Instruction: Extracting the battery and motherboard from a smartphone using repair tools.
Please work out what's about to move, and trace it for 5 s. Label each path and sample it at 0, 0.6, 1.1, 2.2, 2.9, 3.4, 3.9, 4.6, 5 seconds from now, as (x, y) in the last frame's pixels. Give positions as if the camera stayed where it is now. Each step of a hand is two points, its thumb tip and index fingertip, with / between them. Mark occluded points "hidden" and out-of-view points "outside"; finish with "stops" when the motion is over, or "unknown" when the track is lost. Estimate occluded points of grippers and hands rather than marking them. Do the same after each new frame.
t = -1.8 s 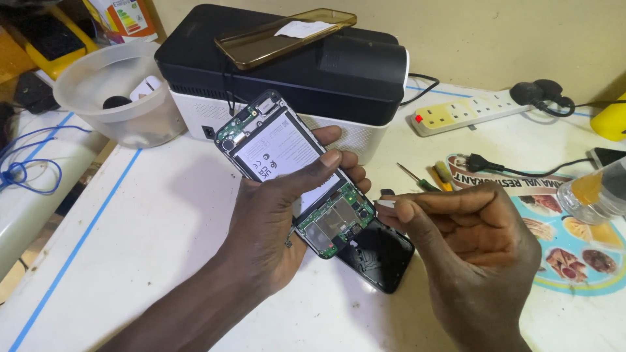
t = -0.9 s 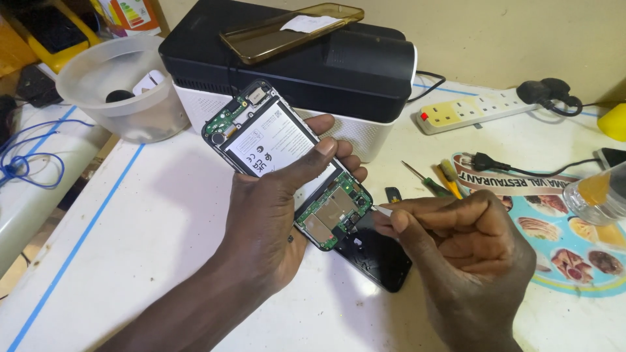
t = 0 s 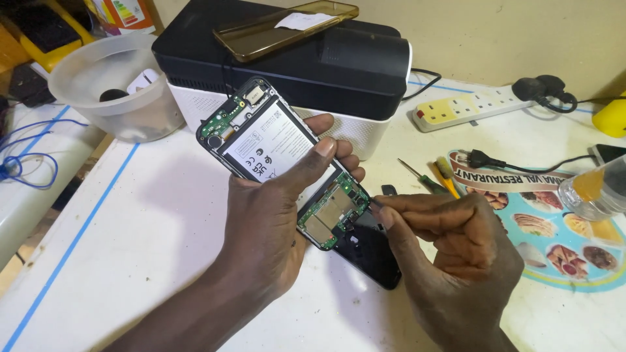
opened Nokia smartphone: (284, 163) (290, 169) (294, 171) (299, 176) (286, 163) (357, 151) (365, 242) (358, 213) (357, 215)
small metal scalpel blade: (378, 205) (378, 203) (379, 205) (387, 207) hidden hidden hidden (429, 184) (410, 189)
small green charging board: (220, 118) (228, 123) (233, 123) (245, 122) (218, 120) (270, 218) (319, 311) (349, 286) (349, 285)
left hand: (335, 147)/(329, 121) (339, 152)/(335, 127) (342, 154)/(338, 129) (344, 157)/(344, 133) (320, 133)/(318, 115) (320, 143)/(334, 162) (378, 230)/(407, 257) (388, 194)/(403, 192) (386, 193)/(396, 187)
right hand: (384, 214)/(410, 224) (389, 213)/(415, 220) (385, 213)/(416, 220) (401, 198)/(412, 202) (383, 212)/(377, 205) (438, 179)/(437, 186) (439, 194)/(437, 207) (452, 187)/(456, 165) (429, 191)/(450, 198)

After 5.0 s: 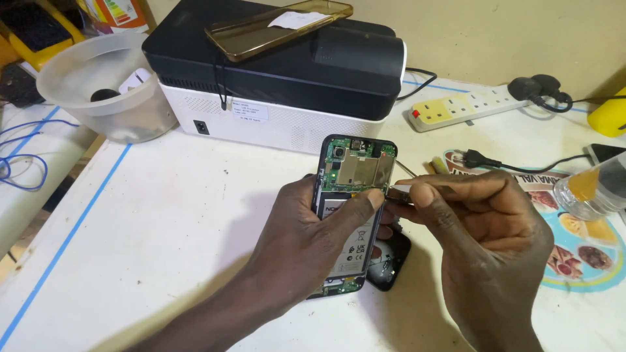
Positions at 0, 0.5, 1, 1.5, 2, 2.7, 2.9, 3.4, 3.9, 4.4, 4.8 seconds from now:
opened Nokia smartphone: (350, 215) (351, 216) (355, 218) (354, 226) (350, 226) (330, 207) (311, 191) (295, 177) (299, 180) (288, 174) (285, 172)
small metal scalpel blade: (403, 189) (402, 189) (418, 189) (421, 199) hidden hidden hidden hidden hidden hidden hidden
thin antenna cable: hidden hidden hidden hidden hidden hidden hidden hidden (354, 220) (387, 188) (382, 193)
small green charging board: (342, 286) (344, 285) (350, 292) (350, 307) (350, 309) (342, 282) (330, 260) (324, 242) (327, 251) (326, 243) (325, 243)
left hand: (379, 193)/(389, 187) (382, 192)/(392, 185) (383, 193)/(385, 194) (387, 199)/(397, 197) (396, 232)/(381, 196) (362, 207)/(371, 188) (341, 185)/(341, 159) (325, 167)/(325, 143) (339, 170)/(344, 156) (329, 160)/(327, 146) (328, 160)/(329, 144)
right hand: (423, 190)/(444, 198) (418, 192)/(439, 200) (428, 195)/(444, 195) (436, 198)/(440, 199) (401, 213)/(393, 177) (402, 207)/(396, 209) (423, 202)/(420, 205) (426, 192)/(415, 186) (347, 236)/(350, 234) (355, 232)/(355, 240) (361, 233)/(356, 245)

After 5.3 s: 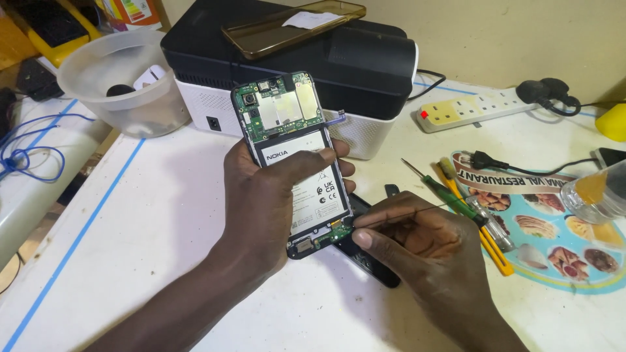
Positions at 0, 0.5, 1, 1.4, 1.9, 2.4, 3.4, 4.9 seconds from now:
opened Nokia smartphone: (295, 165) (295, 166) (293, 165) (293, 166) (293, 154) (371, 143) (378, 243) (339, 208)
thin antenna cable: (406, 215) hidden hidden hidden hidden hidden (412, 285) (412, 285)
small green charging board: (335, 233) (333, 234) (335, 231) (336, 230) (344, 215) (447, 163) hidden (365, 136)
left hand: (331, 152)/(331, 133) (333, 153)/(328, 133) (332, 151)/(332, 136) (326, 151)/(329, 126) (328, 141)/(330, 123) (298, 94)/(390, 127) (408, 264)/(429, 155) (363, 143)/(379, 168)
right hand: (358, 238)/(357, 221) (351, 237)/(352, 229) (367, 230)/(371, 221) (392, 231)/(369, 211) (418, 194)/(411, 184) (456, 176)/(446, 183) (420, 203)/(465, 213) (434, 197)/(413, 186)

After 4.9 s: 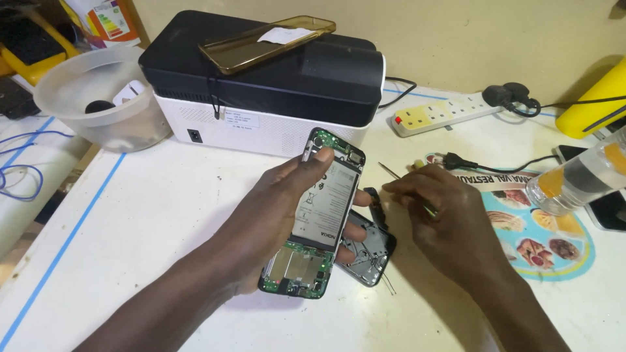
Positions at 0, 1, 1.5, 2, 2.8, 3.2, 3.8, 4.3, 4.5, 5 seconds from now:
opened Nokia smartphone: (315, 213) (307, 224) (310, 225) (310, 225) (309, 247) (303, 245) (299, 241) (301, 243) (300, 241) (281, 205)
green-handled screwdriver: (426, 206) (423, 181) (422, 192) (420, 192) (426, 190) (414, 187) (407, 184) (409, 188) (407, 189) (418, 191)
small green charging board: (335, 144) (340, 165) (344, 166) (342, 164) hidden hidden hidden hidden hidden (314, 146)
left hand: (332, 150)/(352, 173) (336, 174)/(355, 149) (339, 175)/(356, 148) (340, 174)/(357, 146) (351, 214)/(355, 168) (341, 211)/(353, 173) (334, 210)/(345, 179) (335, 213)/(347, 181) (335, 211)/(348, 178) (314, 196)/(317, 196)
right hand: (407, 198)/(387, 188) (425, 178)/(423, 158) (411, 185)/(411, 171) (411, 185)/(412, 169) (412, 190)/(416, 169) (424, 179)/(408, 179) (412, 182)/(407, 173) (413, 179)/(404, 178) (410, 180)/(402, 180) (408, 198)/(415, 183)

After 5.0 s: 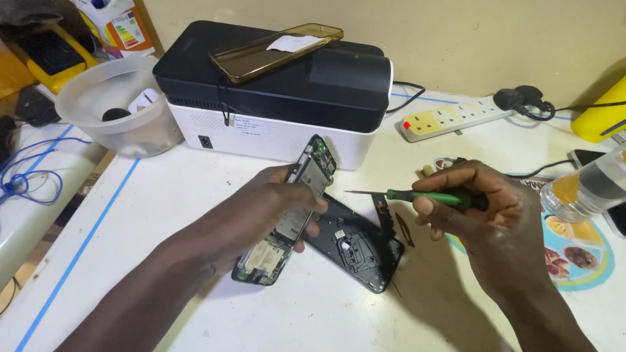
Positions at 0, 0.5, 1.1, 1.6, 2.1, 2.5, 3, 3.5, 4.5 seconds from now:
opened Nokia smartphone: (289, 210) (299, 204) (307, 225) (316, 226) (314, 230) (313, 242) (321, 247) (320, 236) (333, 243)
small metal scalpel blade: (405, 230) (405, 230) (405, 230) (409, 218) (414, 206) (417, 196) (400, 190) (374, 166) (397, 182)
green-handled screwdriver: (425, 198) (420, 202) (429, 208) (411, 194) stops
small green charging board: (322, 152) (298, 137) (331, 162) (339, 161) (341, 165) (342, 176) (343, 178) (339, 165) (362, 184)
left hand: (322, 202)/(325, 201) (314, 177)/(348, 172) (336, 202)/(348, 201) (354, 214)/(366, 205) (355, 207)/(365, 208) (354, 209)/(360, 208) (357, 208)/(362, 203) (355, 194)/(359, 169) (375, 216)/(388, 169)
right hand: (416, 204)/(423, 188) (410, 209)/(413, 194) (402, 231)/(404, 214) (425, 240)/(414, 243) (416, 244)/(394, 237) (414, 215)/(416, 185) (405, 191)/(417, 181) (383, 178)/(401, 180) (402, 181)/(422, 177)

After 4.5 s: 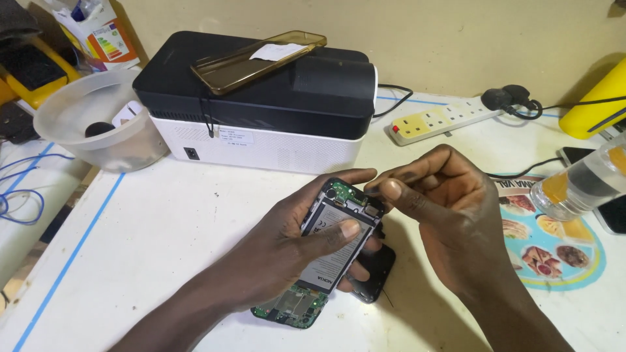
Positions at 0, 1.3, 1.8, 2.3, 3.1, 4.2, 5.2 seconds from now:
opened Nokia smartphone: (320, 254) (312, 261) (313, 257) (292, 236) (289, 226) (326, 254) (330, 183)
black phone back frame: (368, 266) (368, 266) (368, 266) (368, 266) (350, 251) (344, 215) (344, 215)
small green charging board: (347, 193) (339, 191) (378, 178) (357, 215) (343, 246) stops
small black plastic cover strip: (368, 217) (368, 217) (368, 217) (368, 217) (369, 202) (357, 180) (357, 180)
left hand: (359, 227)/(374, 175) (350, 237)/(363, 187) (354, 235)/(361, 185) (324, 216)/(334, 173) (323, 200)/(321, 175) (361, 231)/(372, 194) (266, 132)/(314, 145)
right hand: (388, 188)/(408, 183) (361, 206)/(367, 187) (384, 192)/(394, 185) (364, 226)/(368, 229) (343, 291)/(348, 234) (413, 204)/(390, 191) (383, 200)/(382, 190)

